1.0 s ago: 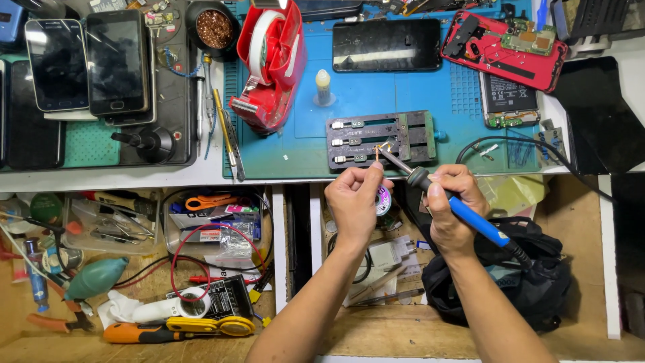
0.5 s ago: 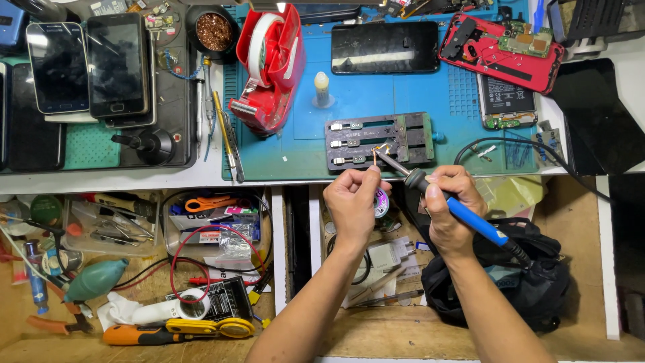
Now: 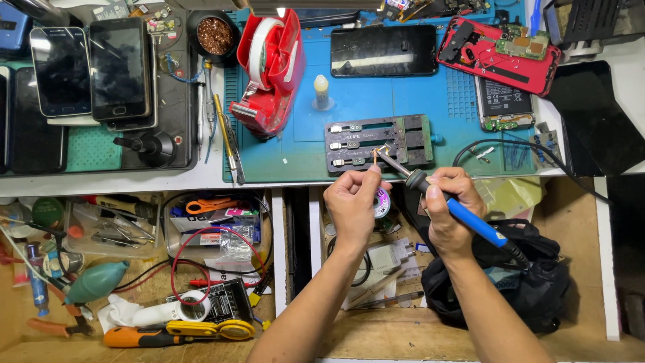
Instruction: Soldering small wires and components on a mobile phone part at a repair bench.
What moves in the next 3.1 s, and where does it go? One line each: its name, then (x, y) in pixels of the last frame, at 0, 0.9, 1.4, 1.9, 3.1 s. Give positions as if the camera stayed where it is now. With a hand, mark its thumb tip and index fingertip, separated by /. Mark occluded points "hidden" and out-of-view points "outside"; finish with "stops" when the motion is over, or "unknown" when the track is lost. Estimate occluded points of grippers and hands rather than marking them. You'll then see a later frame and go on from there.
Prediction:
blue-handled soldering iron: (453, 207) (468, 198) (494, 198) stops
small spool of desoldering wick: (381, 204) (379, 210) (369, 211) (346, 318) (267, 178)
left hand: (378, 169)/(381, 179) (379, 178)/(383, 187) (380, 181)/(379, 184) (335, 302)/(348, 312) (264, 156)/(257, 154)
right hand: (432, 186)/(430, 184) (463, 184)/(458, 187) (490, 176)/(486, 186) (485, 177)/(483, 185) (484, 179)/(482, 185)

